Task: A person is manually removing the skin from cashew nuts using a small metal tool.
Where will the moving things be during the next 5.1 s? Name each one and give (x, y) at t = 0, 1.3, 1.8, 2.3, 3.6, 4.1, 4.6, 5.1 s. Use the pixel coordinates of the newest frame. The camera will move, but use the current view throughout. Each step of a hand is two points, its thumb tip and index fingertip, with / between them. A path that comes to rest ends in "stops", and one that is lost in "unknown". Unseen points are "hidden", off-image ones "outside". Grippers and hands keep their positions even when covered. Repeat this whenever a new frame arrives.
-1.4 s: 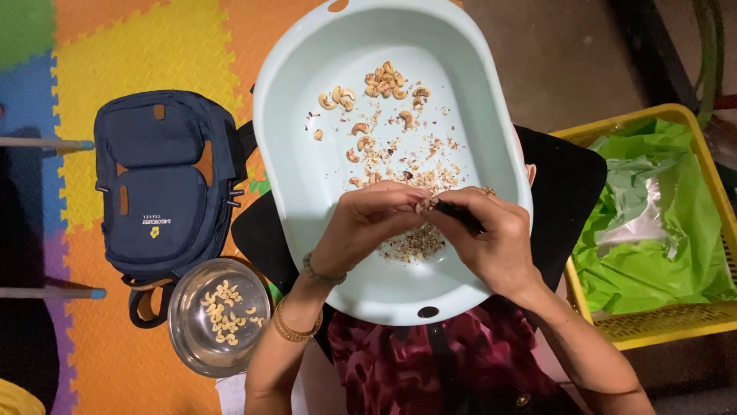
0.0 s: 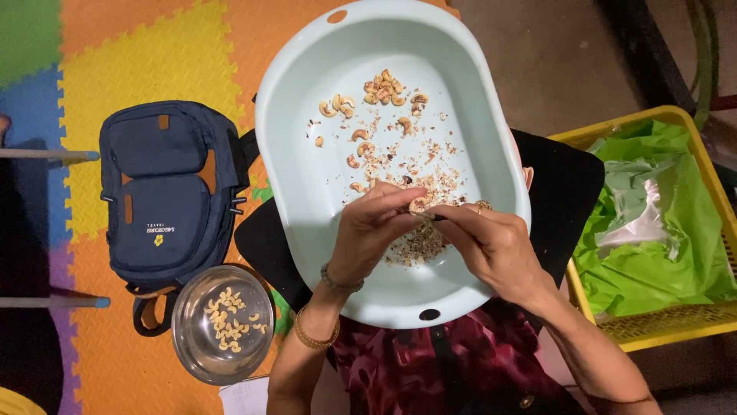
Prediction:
cashew nut: (418, 205) (415, 198) (412, 199) (409, 202) (400, 203) stops
left hand: (417, 221)/(419, 187) (416, 214)/(411, 186) (413, 216)/(404, 195) (409, 218)/(403, 198) (402, 215)/(395, 201) (409, 221)/(396, 204) (412, 224)/(401, 210) (409, 218)/(396, 205)
right hand: (444, 223)/(430, 210) (441, 206)/(433, 201) (435, 210)/(428, 206) (429, 209)/(432, 211) (432, 202)/(437, 215) (429, 210)/(434, 217) (437, 199)/(436, 207) (427, 213)/(428, 216)

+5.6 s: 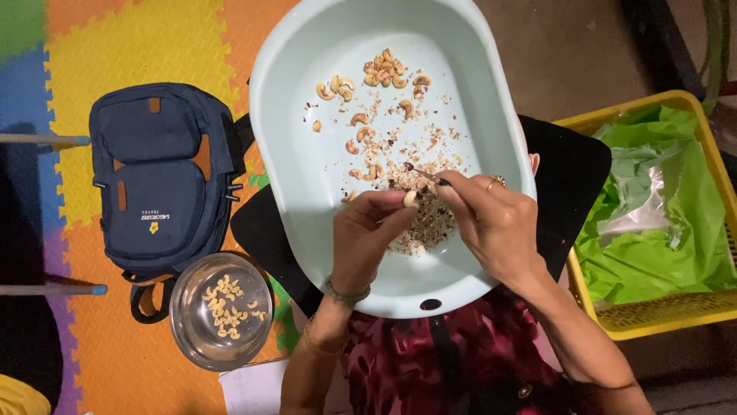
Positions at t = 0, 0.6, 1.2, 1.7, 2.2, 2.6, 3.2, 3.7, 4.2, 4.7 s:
small black-handled knife: (461, 191) (454, 206) (453, 211) (460, 207) (462, 209) (461, 205) (463, 209) (473, 199) (463, 213) (468, 196)
cashew nut: (410, 199) (415, 203) (412, 202) (416, 201) (417, 196) (416, 196) (417, 199) (424, 201) (417, 204) (426, 209)
left hand: (412, 216)/(402, 198) (412, 213)/(413, 190) (415, 218)/(407, 193) (405, 207)/(411, 190) (411, 201)/(417, 187) (406, 198)/(414, 191) (413, 211)/(410, 196) (418, 216)/(417, 202) (406, 207)/(410, 198) (411, 214)/(416, 206)
right hand: (445, 187)/(438, 185) (441, 207)/(432, 198) (437, 200)/(442, 208) (450, 205)/(442, 200) (452, 206)/(444, 195) (454, 195)/(448, 190) (450, 205)/(446, 198) (462, 194)/(455, 189) (449, 210)/(443, 203) (454, 193)/(450, 189)

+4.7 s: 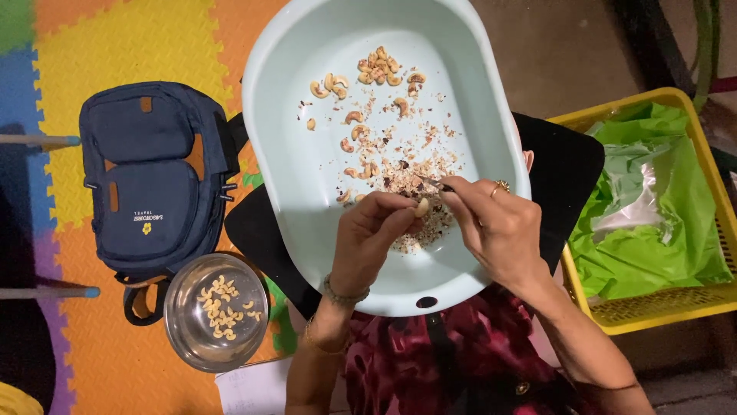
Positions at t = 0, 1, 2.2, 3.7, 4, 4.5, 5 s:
small black-handled knife: (463, 195) (479, 204) (455, 192) (462, 210) stops
cashew nut: (421, 207) (216, 289) hidden hidden hidden hidden hidden
cashew nut: (318, 90) (318, 90) (406, 176) (420, 195) (421, 197) (418, 202) (418, 205)
left hand: (407, 213)/(411, 205) (235, 277)/(209, 274) (394, 185)/(398, 169) (418, 209)/(423, 174) (416, 210)/(421, 176) (416, 219)/(419, 182) (421, 223)/(426, 185)
right hand: (450, 192)/(446, 188) (469, 201)/(466, 195) (421, 198)/(422, 170) (459, 214)/(443, 199) (455, 213)/(444, 201) (445, 214)/(442, 205) (448, 208)/(441, 201)

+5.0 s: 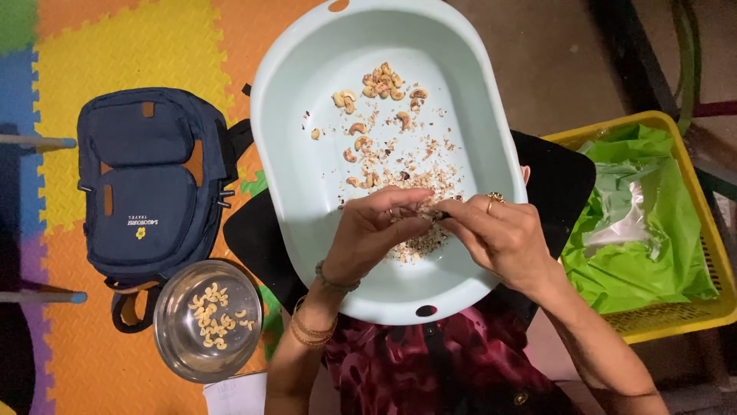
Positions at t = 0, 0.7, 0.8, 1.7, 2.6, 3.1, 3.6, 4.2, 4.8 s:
small black-handled knife: (458, 219) (466, 208) (464, 207) (468, 207) (458, 215) (459, 214) (456, 211) stops
cashew nut: (425, 211) (420, 203) (421, 202) (420, 201) (422, 197) (418, 192) stops
left hand: (425, 229)/(430, 192) (418, 218)/(420, 186) (419, 218)/(421, 186) (421, 219)/(424, 188) (409, 215)/(415, 191) (414, 209)/(413, 187) stops
right hand: (450, 215)/(444, 208) (457, 208)/(447, 197) (454, 206)/(443, 198) (452, 206)/(446, 194) (448, 212)/(437, 204) (449, 210)/(443, 202) (447, 201)/(437, 193) (442, 203)/(434, 196) (441, 197)/(437, 194)

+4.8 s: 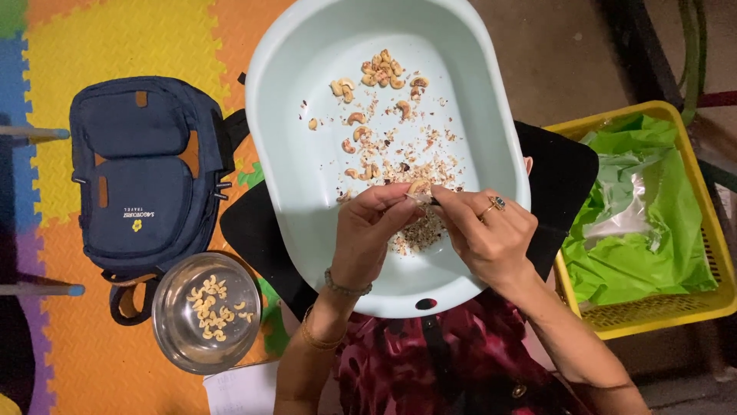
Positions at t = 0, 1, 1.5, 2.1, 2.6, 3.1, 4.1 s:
cashew nut: (418, 188) (411, 191) (412, 196) (424, 199) (418, 198) (418, 199) (413, 205)
left hand: (410, 206)/(409, 186) (397, 199)/(404, 181) (405, 202)/(406, 185) (415, 211)/(421, 188) (414, 213)/(417, 185) (411, 211)/(417, 184) (406, 214)/(399, 204)
right hand: (441, 196)/(437, 192) (445, 213)/(434, 202) (442, 201)/(441, 198) (447, 211)/(438, 200) (445, 213)/(437, 204) (445, 204)/(441, 201) (443, 215)/(435, 205)

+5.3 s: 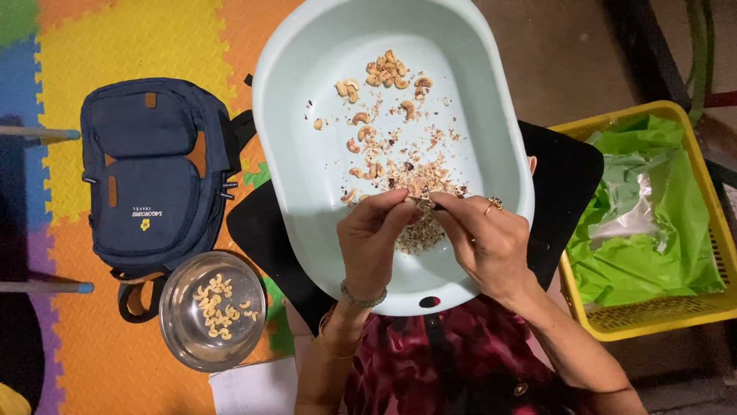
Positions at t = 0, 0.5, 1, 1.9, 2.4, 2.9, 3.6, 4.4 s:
small black-handled knife: (455, 213) (455, 213) (463, 201) (465, 211) (507, 212) (452, 210) (495, 207) (490, 216)
cashew nut: (412, 201) (413, 201) (424, 216) (396, 202) (316, 194) (394, 174) (217, 268) hidden
left hand: (406, 210)/(404, 193) (407, 210)/(403, 199) (416, 228)/(416, 216) (393, 202)/(396, 193) (306, 200)/(311, 194) (383, 177)/(387, 170) (212, 275)/(209, 268) (316, 126)/(319, 125)
right hand: (441, 207)/(433, 199) (440, 202)/(440, 202) (444, 195)/(436, 186) (456, 200)/(438, 192) (507, 205)/(485, 190) (457, 210)/(431, 204) (495, 202)/(474, 189) (491, 220)/(471, 203)

